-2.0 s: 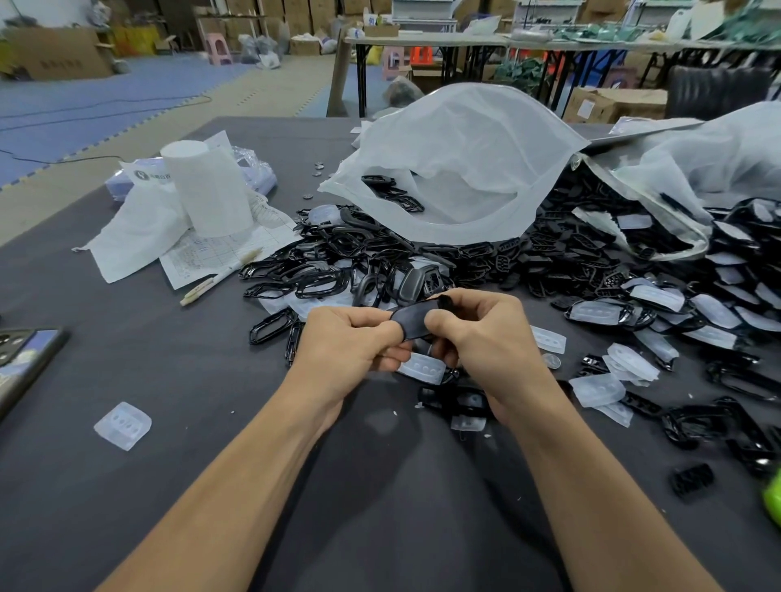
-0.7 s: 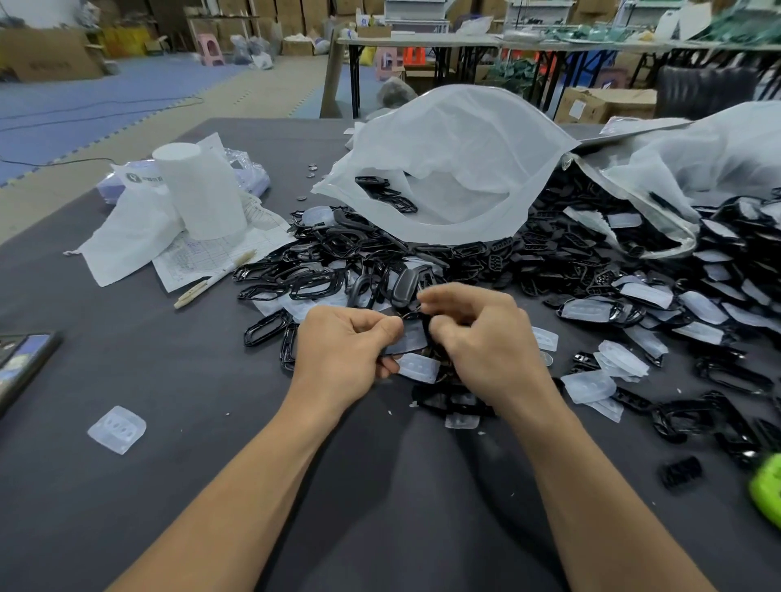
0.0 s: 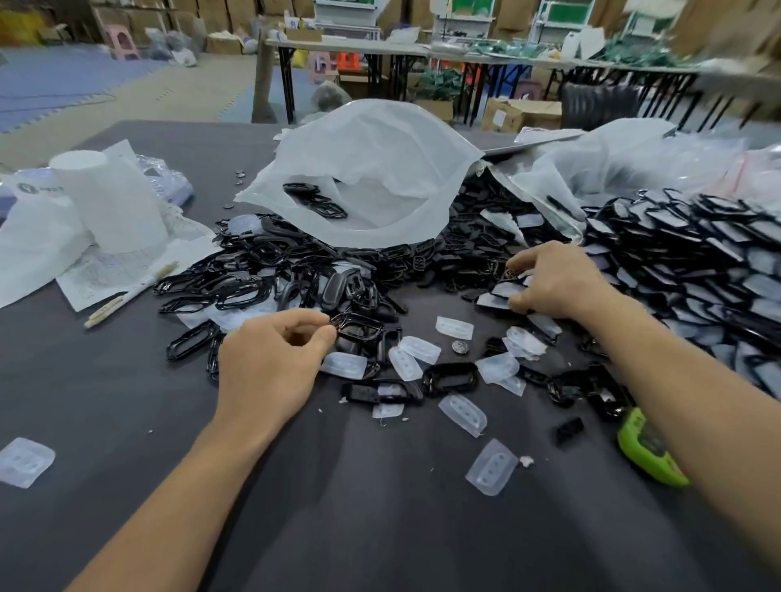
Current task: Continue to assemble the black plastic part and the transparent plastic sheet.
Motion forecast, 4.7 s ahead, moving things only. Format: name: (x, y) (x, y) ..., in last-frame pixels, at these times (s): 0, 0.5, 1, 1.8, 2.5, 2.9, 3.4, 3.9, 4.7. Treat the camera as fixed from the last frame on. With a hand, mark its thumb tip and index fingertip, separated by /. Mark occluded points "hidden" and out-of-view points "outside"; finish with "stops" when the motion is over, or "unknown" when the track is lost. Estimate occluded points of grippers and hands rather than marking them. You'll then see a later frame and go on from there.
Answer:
black plastic shell with transparent sheet: (519, 276) (507, 293) stops
black plastic oval frame: hidden hidden (293, 312) (302, 331) (313, 320) (302, 311) (287, 299) (335, 315) (313, 326)
small black button insert: hidden hidden hidden hidden (331, 302) (346, 297) (342, 296) (340, 306) (311, 312)
left hand: (334, 325)/(335, 323) (266, 339)/(281, 314) (291, 314)/(289, 284) (303, 340)/(307, 317) (312, 341)/(323, 305) (307, 318)/(297, 308) (296, 308)/(292, 293) (329, 317)/(324, 290) (300, 313)/(294, 301)
right hand: (511, 305)/(505, 273) (362, 333)/(367, 317) (290, 335)/(296, 324) (423, 278)/(403, 273) (341, 305)/(342, 301) (357, 300)/(356, 297) (349, 308)/(352, 305) (345, 305)/(351, 307) (315, 329)/(306, 322)

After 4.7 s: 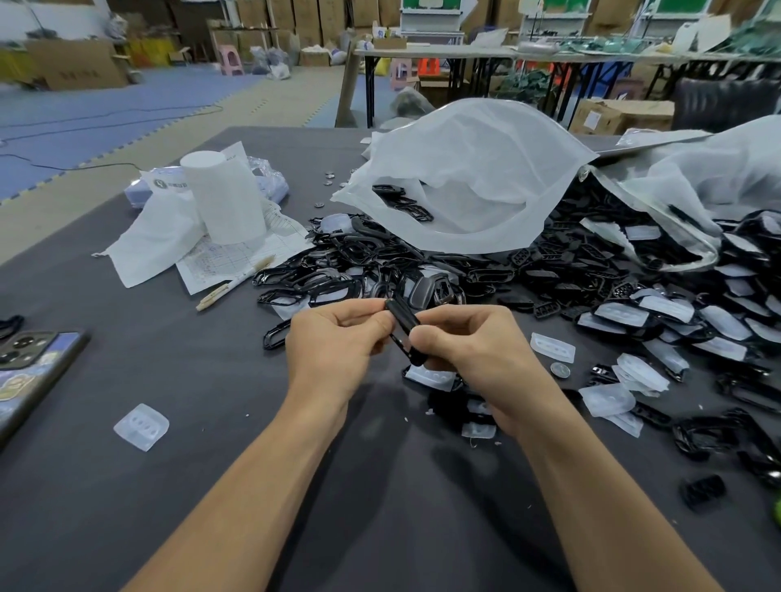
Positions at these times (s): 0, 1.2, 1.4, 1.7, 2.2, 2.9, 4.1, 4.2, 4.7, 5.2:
black plastic oval frame: (405, 331) (413, 327) (409, 317) (421, 311) (420, 305) (285, 296) (385, 332) (386, 332) (389, 325) (390, 326)
small black button insert: (404, 316) (411, 322) (409, 317) (419, 311) (417, 305) (288, 296) (386, 332) (387, 332) hidden hidden
transparent plastic sheet: hidden hidden hidden hidden hidden (357, 320) (409, 297) (407, 297) (392, 312) (388, 320)
left hand: (390, 316)/(387, 303) (408, 329)/(398, 299) (402, 318)/(399, 293) (401, 326)/(403, 293) (399, 313)/(406, 308) (286, 297)/(292, 282) (380, 324)/(391, 311) (382, 325)/(393, 312) (352, 292)/(404, 313) (366, 293)/(415, 314)
right hand: (408, 334)/(402, 326) (420, 324)/(413, 331) (420, 320)/(423, 318) (430, 314)/(434, 309) (429, 311)/(424, 305) (383, 321)/(359, 312) (410, 311)/(427, 307) (412, 307)/(419, 308) (401, 307)/(397, 315) (394, 314)/(404, 332)

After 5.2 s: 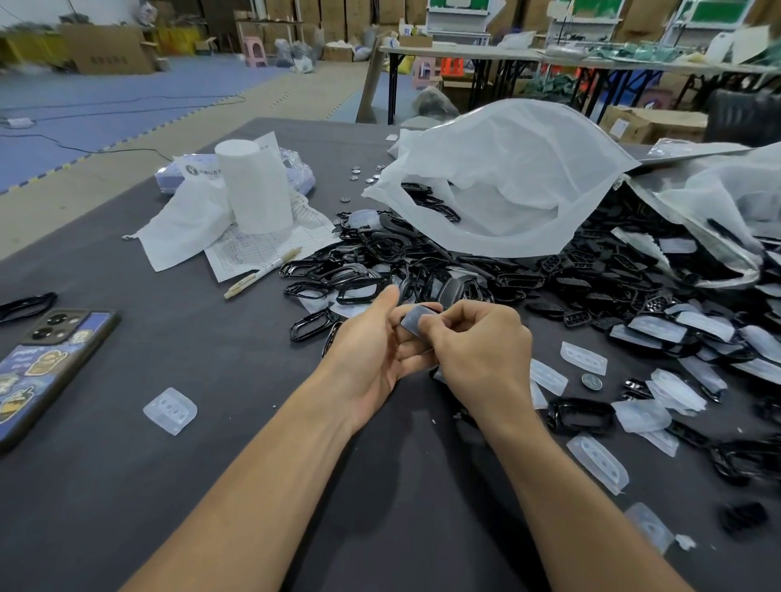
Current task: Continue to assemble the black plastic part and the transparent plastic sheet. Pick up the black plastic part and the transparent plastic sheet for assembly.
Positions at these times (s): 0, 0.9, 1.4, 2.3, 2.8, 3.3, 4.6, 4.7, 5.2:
black plastic oval frame: (419, 326) (426, 320) (429, 317) (433, 318) (426, 331) (423, 326) (651, 300) hidden hidden
left hand: (396, 291)/(444, 314) (413, 357)/(448, 316) (417, 332)/(444, 320) (412, 319)/(426, 312) (420, 315)/(430, 309) (414, 310)/(428, 304) (402, 316)/(413, 301) (395, 318)/(401, 297) (376, 323)/(394, 319)
right hand: (424, 314)/(433, 333) (431, 309)/(441, 330) (431, 311)/(441, 333) (432, 319)/(439, 314) (436, 327)/(425, 321) (439, 327)/(425, 318) (634, 328)/(631, 293) (610, 314)/(596, 278) (522, 307)/(491, 298)

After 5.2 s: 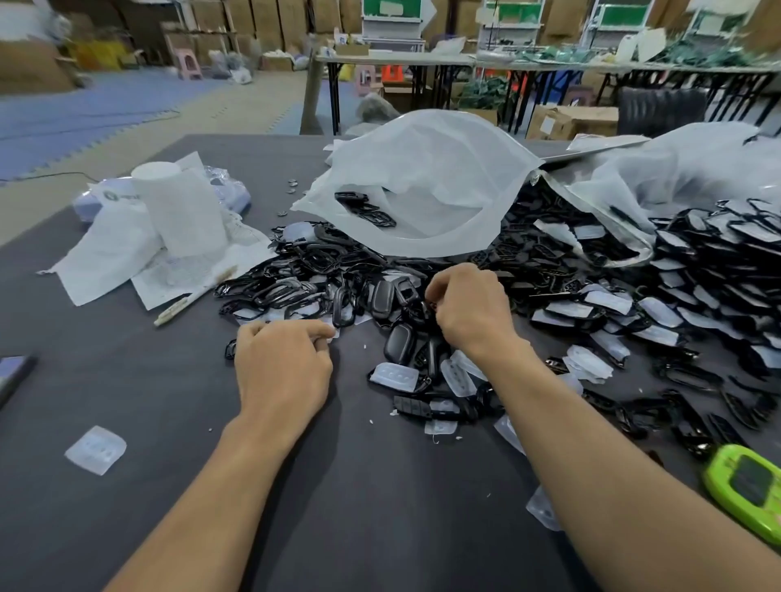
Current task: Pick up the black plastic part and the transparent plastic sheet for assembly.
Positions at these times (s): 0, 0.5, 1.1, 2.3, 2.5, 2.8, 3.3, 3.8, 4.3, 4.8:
black plastic oval frame: hidden (360, 323) (360, 345) (356, 326) (356, 329) (367, 327) (381, 331) (365, 325) (384, 328) (378, 340)
small black button insert: hidden hidden (469, 304) (402, 293) (379, 311) (370, 322) (381, 321) (370, 324) (382, 328) (378, 320)
left hand: (314, 334)/(332, 328) (348, 307)/(356, 299) (350, 336)/(358, 326) (329, 314)/(349, 298) (333, 316)/(351, 300) (352, 315)/(371, 306) (374, 346)/(386, 315) (358, 325)/(353, 310) (373, 335)/(380, 340) (370, 334)/(378, 331)
right hand: (453, 303)/(424, 297) (384, 317)/(374, 314) (490, 320)/(466, 299) (391, 317)/(392, 321) (381, 324)/(380, 330) (378, 336)/(379, 347) (392, 334)/(390, 344) (376, 330)/(381, 341) (392, 325)/(391, 328) (383, 334)/(384, 325)

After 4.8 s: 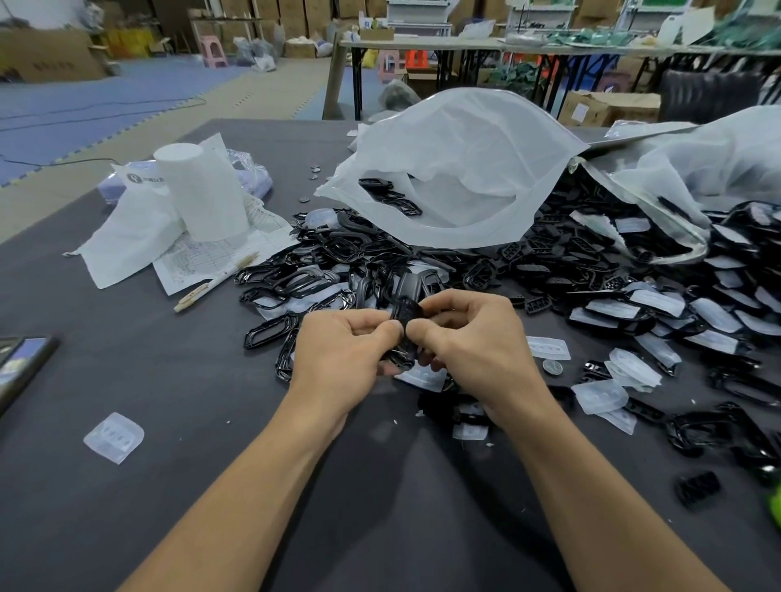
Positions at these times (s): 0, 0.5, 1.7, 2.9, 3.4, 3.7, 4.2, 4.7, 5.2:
black plastic oval frame: (404, 334) (361, 302) (342, 310) (351, 302) (373, 308) (377, 310) (400, 332) (405, 331) (394, 318)
small black button insert: (405, 314) (359, 299) (342, 309) (349, 298) hidden hidden hidden hidden hidden
transparent plastic sheet: hidden hidden (358, 353) (385, 323) (383, 349) (384, 343) (403, 329) (405, 333) (392, 312)
left hand: (395, 327)/(404, 326) (358, 309)/(364, 295) (339, 317)/(347, 303) (345, 302)/(359, 278) (367, 320)/(385, 303) (371, 331)/(380, 309) (393, 335)/(413, 318) (398, 328)/(417, 315) (389, 321)/(402, 306)
right hand: (410, 328)/(411, 319) (441, 314)/(429, 314) (377, 343)/(372, 353) (397, 321)/(385, 334) (402, 337)/(374, 336) (385, 324)/(387, 322) (395, 302)/(399, 305) (398, 301)/(404, 305) (396, 310)/(398, 307)

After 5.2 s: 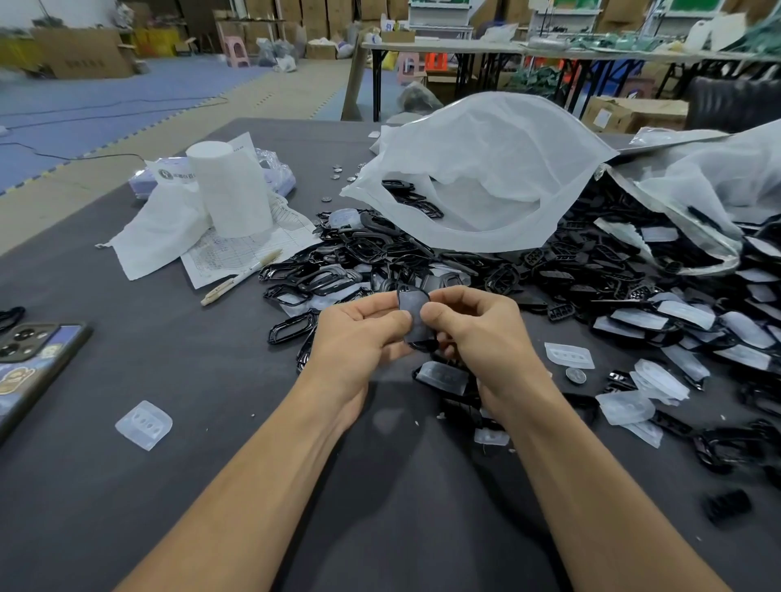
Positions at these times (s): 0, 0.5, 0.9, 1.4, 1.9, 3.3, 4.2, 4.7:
transparent plastic sheet: (415, 314) (412, 336) (415, 333) (415, 335) (415, 321) stops
left hand: (412, 323)/(427, 308) (418, 311)/(419, 315) (413, 314)/(421, 313) (411, 314)/(413, 316) (397, 323)/(411, 309) (401, 319)/(411, 309) (400, 327)/(422, 321) (400, 326)/(408, 316)

